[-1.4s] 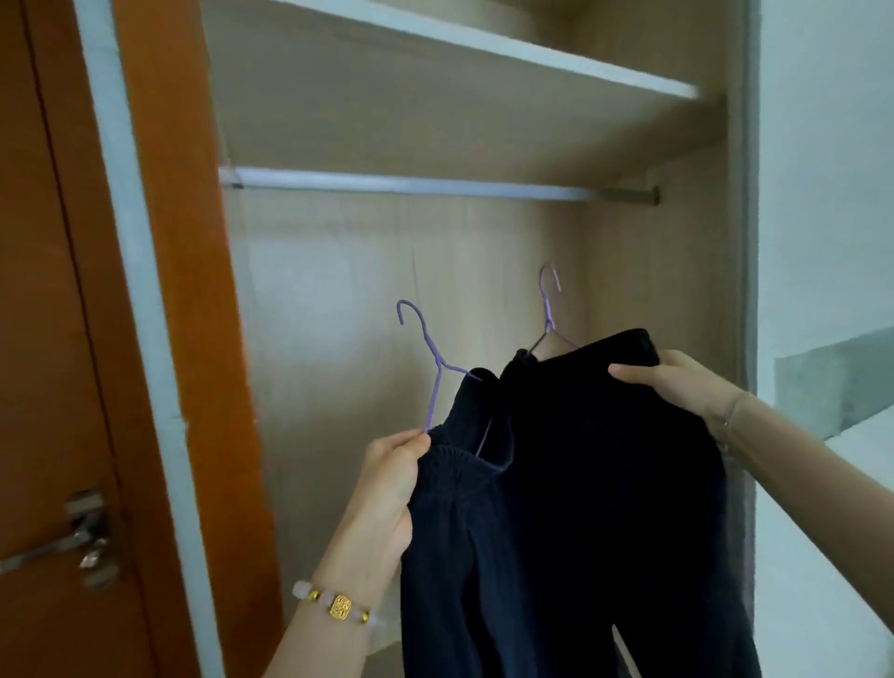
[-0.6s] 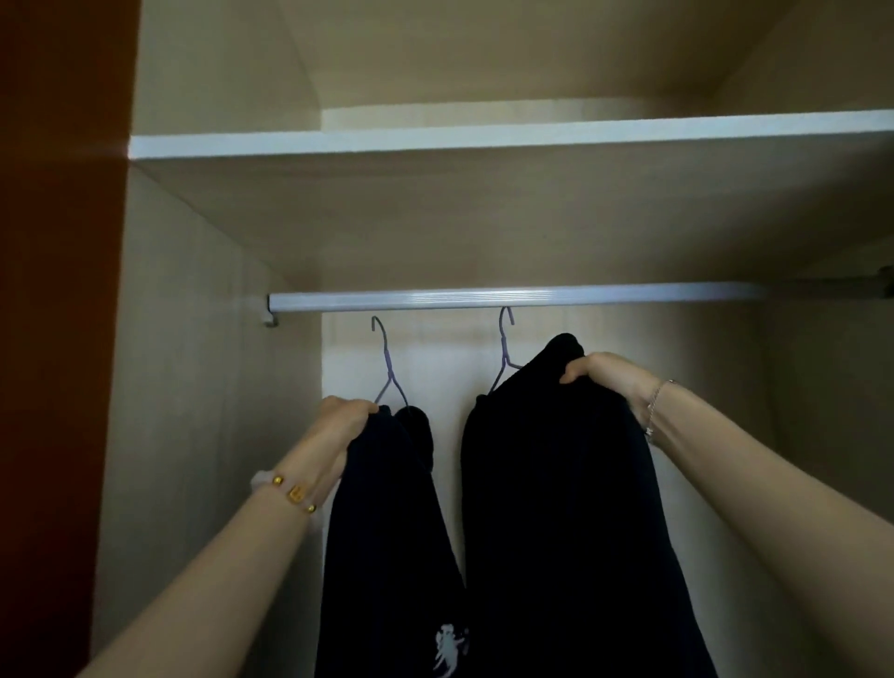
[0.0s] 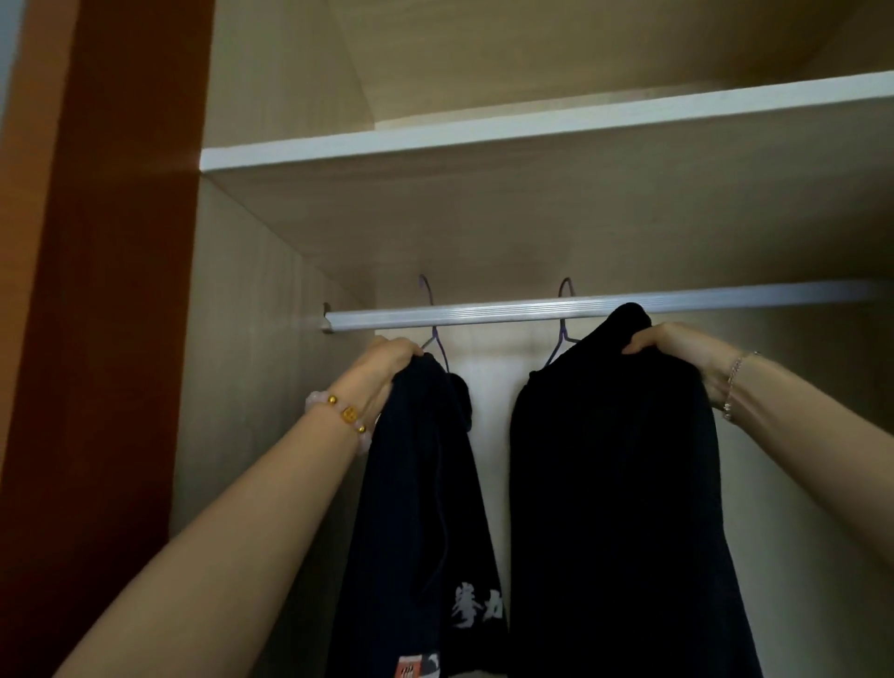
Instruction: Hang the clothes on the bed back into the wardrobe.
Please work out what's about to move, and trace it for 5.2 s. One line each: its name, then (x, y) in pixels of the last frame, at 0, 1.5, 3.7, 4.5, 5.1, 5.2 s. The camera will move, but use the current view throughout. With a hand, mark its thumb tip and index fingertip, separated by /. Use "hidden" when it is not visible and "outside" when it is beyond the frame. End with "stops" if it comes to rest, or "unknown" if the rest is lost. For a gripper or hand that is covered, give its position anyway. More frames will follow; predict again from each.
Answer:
navy shorts on purple hanger: (419, 517) (395, 586) hidden hidden hidden hidden
black trousers on purple hanger: (622, 517) (637, 658) outside hidden hidden hidden
left hand: (427, 356)/(410, 356) (380, 418)/(380, 419) unknown
right hand: (628, 355)/(624, 358) (691, 440)/(673, 435) unknown

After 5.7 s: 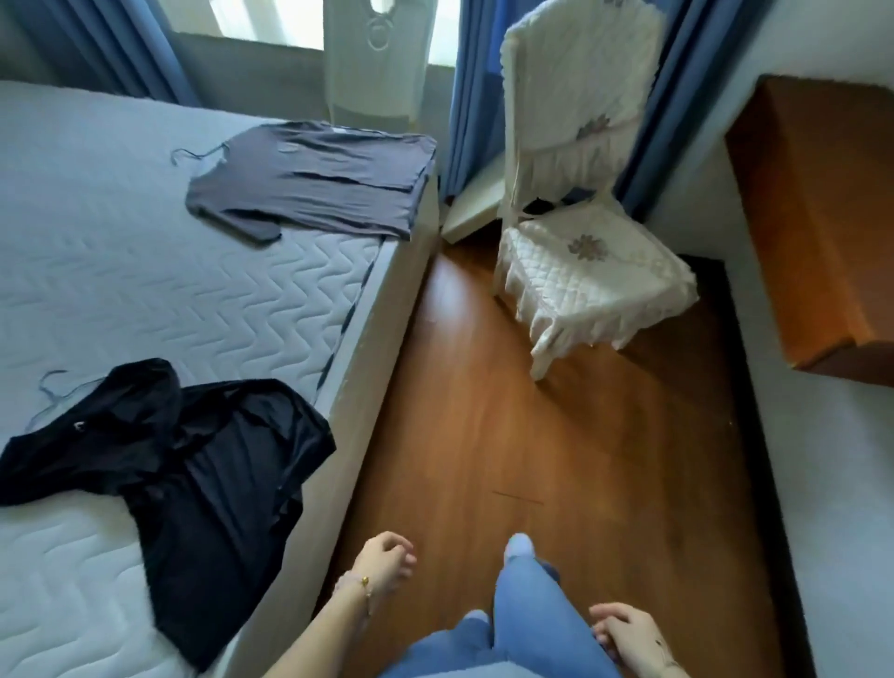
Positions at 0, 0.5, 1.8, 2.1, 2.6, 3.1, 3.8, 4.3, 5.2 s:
grey cat T-shirt on blue hanger: (319, 179) (319, 179) (319, 179) (319, 179) (319, 179) (281, 197) (281, 127) (307, 39) (274, 190)
left hand: (392, 558)/(410, 556) (402, 380)/(415, 373) (338, 195)/(342, 189) (308, 213)/(310, 204) (247, 234)/(246, 232) (221, 236)/(212, 242) (222, 206)/(215, 213) (373, 214)/(368, 219) (411, 376)/(398, 361)
right hand: (616, 635)/(595, 634) (558, 350)/(543, 351) (383, 136)/(376, 137) (329, 132)/(323, 134) (251, 149)/(245, 155) (234, 149)/(226, 148) (263, 83)/(265, 81) (224, 31)/(233, 43) (179, 202)/(191, 213)

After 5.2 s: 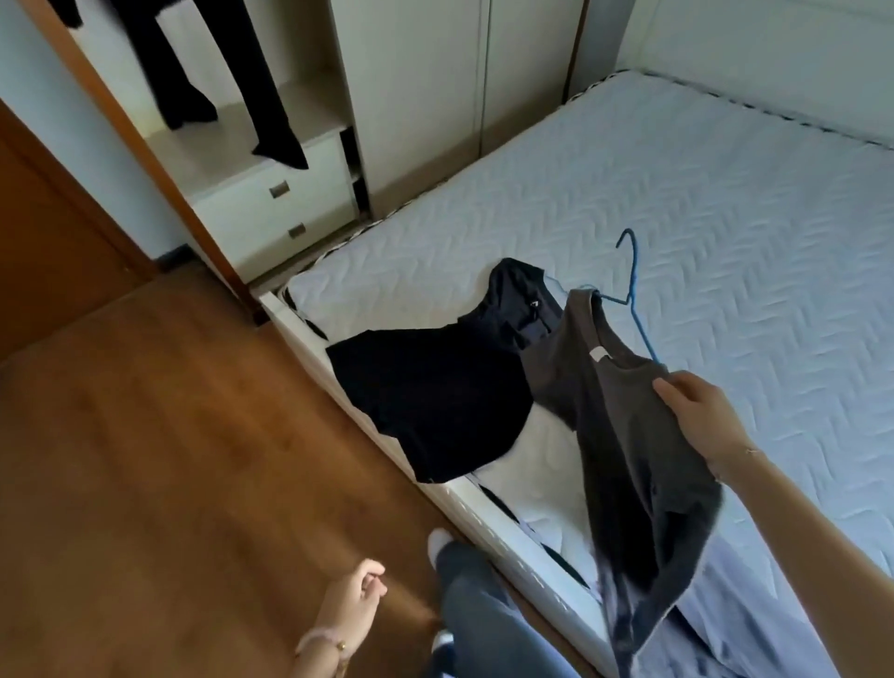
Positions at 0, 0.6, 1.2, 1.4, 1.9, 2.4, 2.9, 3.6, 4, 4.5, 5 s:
grey cat T-shirt on blue hanger: (650, 503) (601, 391) (609, 445) (614, 454) (614, 455) (625, 377) (568, 251) (317, 222) (165, 195) (154, 170) (216, 98)
black Li-Ning T-shirt on blue hanger: (440, 384) (440, 384) (469, 395) (477, 402) (483, 399) (485, 306) (407, 192) (92, 287) outside outside (116, 115)
left hand: (372, 587)/(388, 578) (413, 328)/(425, 329) (530, 264)/(536, 261) (545, 269)/(553, 265) (545, 266)/(540, 271) (506, 164)/(504, 170) (350, 10)/(358, 8) outside outside outside outside
right hand: (654, 379)/(646, 390) (620, 294)/(615, 303) (661, 342)/(650, 355) (652, 351)/(641, 357) (642, 349)/(632, 353) (645, 262)/(635, 266) (569, 100)/(560, 118) (212, 101)/(218, 121) (28, 47)/(28, 65) (83, 20)/(85, 35) outside

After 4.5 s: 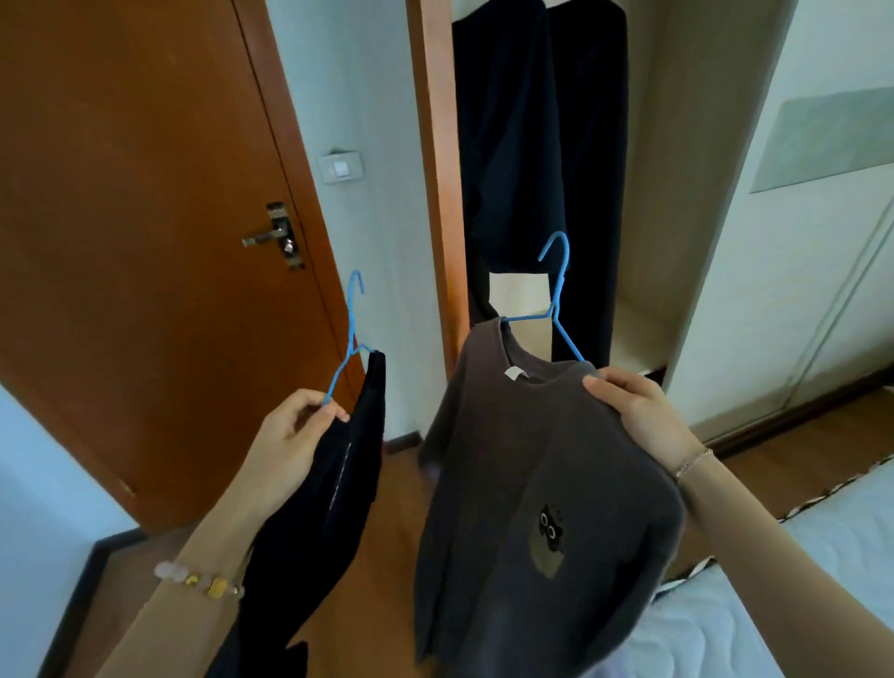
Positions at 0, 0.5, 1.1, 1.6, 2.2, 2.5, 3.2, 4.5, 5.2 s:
navy shorts on purple hanger: (506, 140) (506, 140) (506, 140) (506, 140) (506, 140) (506, 140) (506, 140) (506, 140) (534, 93)
black trousers on purple hanger: (591, 182) (591, 182) (591, 182) (591, 182) (591, 182) (591, 182) (591, 182) (591, 182) (583, 105)
grey cat T-shirt on blue hanger: (538, 517) (613, 387) (660, 320) (679, 283) (709, 213) (714, 160) (681, 65) (674, 71) (674, 71)
black Li-Ning T-shirt on blue hanger: (307, 531) (483, 350) (571, 302) (606, 274) (653, 223) (659, 176) (625, 93) (633, 76) (633, 76)
left hand: (336, 404)/(348, 416) (494, 281)/(501, 292) (605, 227)/(606, 234) (644, 197)/(646, 203) (667, 143)/(674, 148) (667, 88)/(674, 94) outside outside outside
right hand: (582, 378)/(573, 393) (628, 292)/(633, 313) (664, 249)/(659, 259) (687, 217)/(684, 229) (705, 164)/(712, 174) (702, 109)/(700, 121) outside outside outside

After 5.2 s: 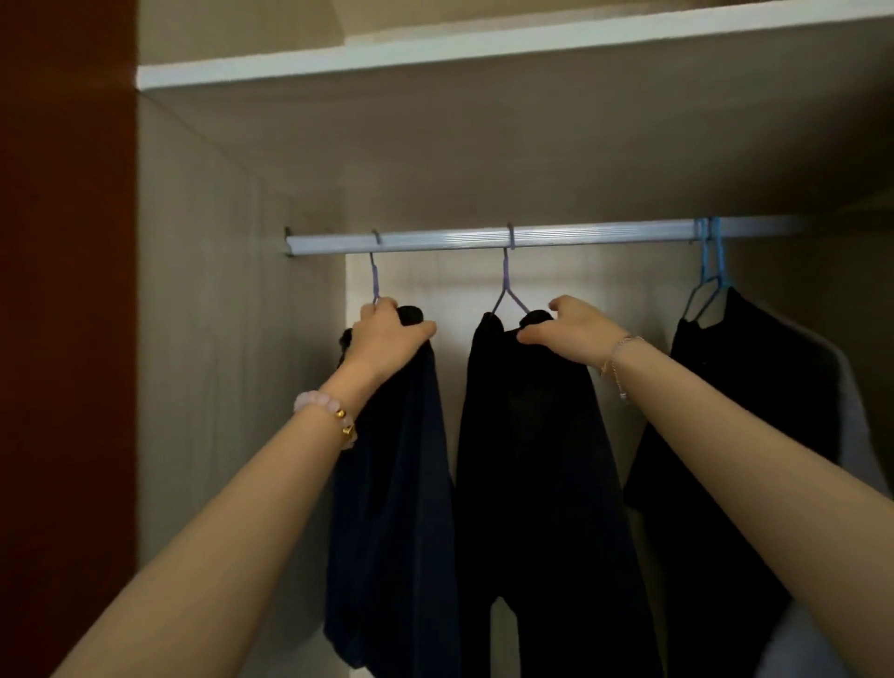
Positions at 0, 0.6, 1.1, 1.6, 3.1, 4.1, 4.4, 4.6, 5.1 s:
navy shorts on purple hanger: (391, 482) (347, 472) (321, 465) (315, 464) (409, 423) stops
black trousers on purple hanger: (545, 503) (468, 493) (421, 487) (434, 487) (488, 423) stops
grey cat T-shirt on blue hanger: (845, 447) (845, 447) (845, 447) (845, 447) (718, 513) (824, 519) (810, 515) (812, 509) (806, 508)
black Li-Ning T-shirt on blue hanger: (726, 496) (726, 496) (726, 496) (726, 496) (661, 432) (594, 488) (587, 480) (600, 480) (622, 477)
left hand: (436, 324)/(401, 305) (339, 348)/(349, 325) (309, 348)/(323, 334) (312, 347)/(324, 337) (686, 340)/(700, 347) (548, 321)/(543, 339) (585, 322)/(586, 344) (584, 329)/(589, 345) (622, 334)/(628, 341)
right hand: (515, 329)/(539, 314) (483, 362)/(463, 341) (420, 335)/(413, 344) (454, 335)/(438, 339) (698, 328)/(694, 332) (865, 348)/(853, 342) (884, 358)/(872, 352) outside outside/(888, 355)

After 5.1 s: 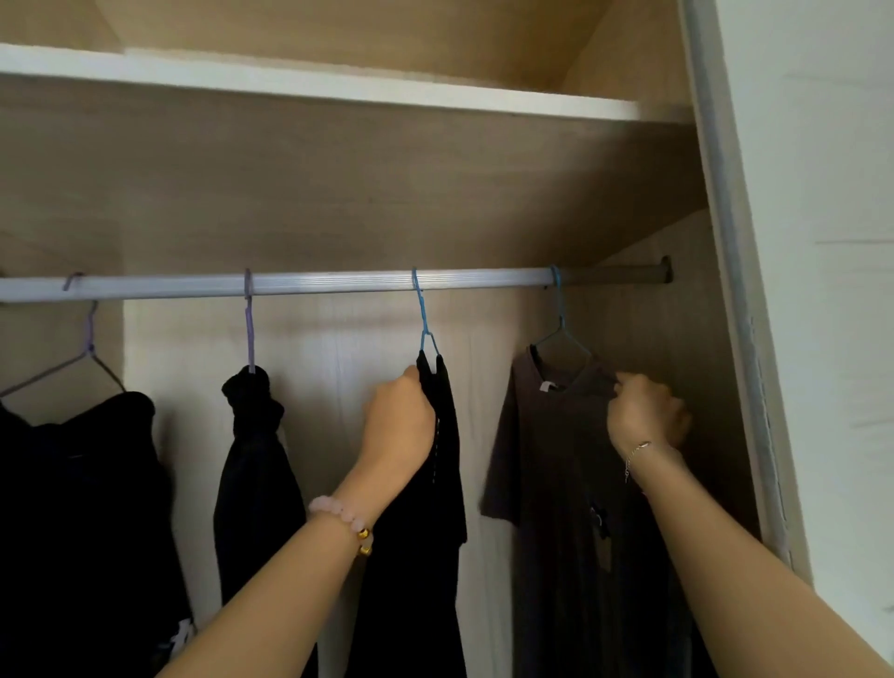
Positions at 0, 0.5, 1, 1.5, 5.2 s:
black Li-Ning T-shirt on blue hanger: (415, 538) (477, 528) (453, 524) (420, 533) hidden
left hand: (408, 384)/(418, 390) (428, 378)/(439, 388) (417, 384)/(431, 375) (387, 387)/(403, 394) unknown
right hand: (627, 392)/(623, 386) (633, 390)/(626, 380) (621, 391)/(617, 376) (609, 399)/(604, 397) unknown

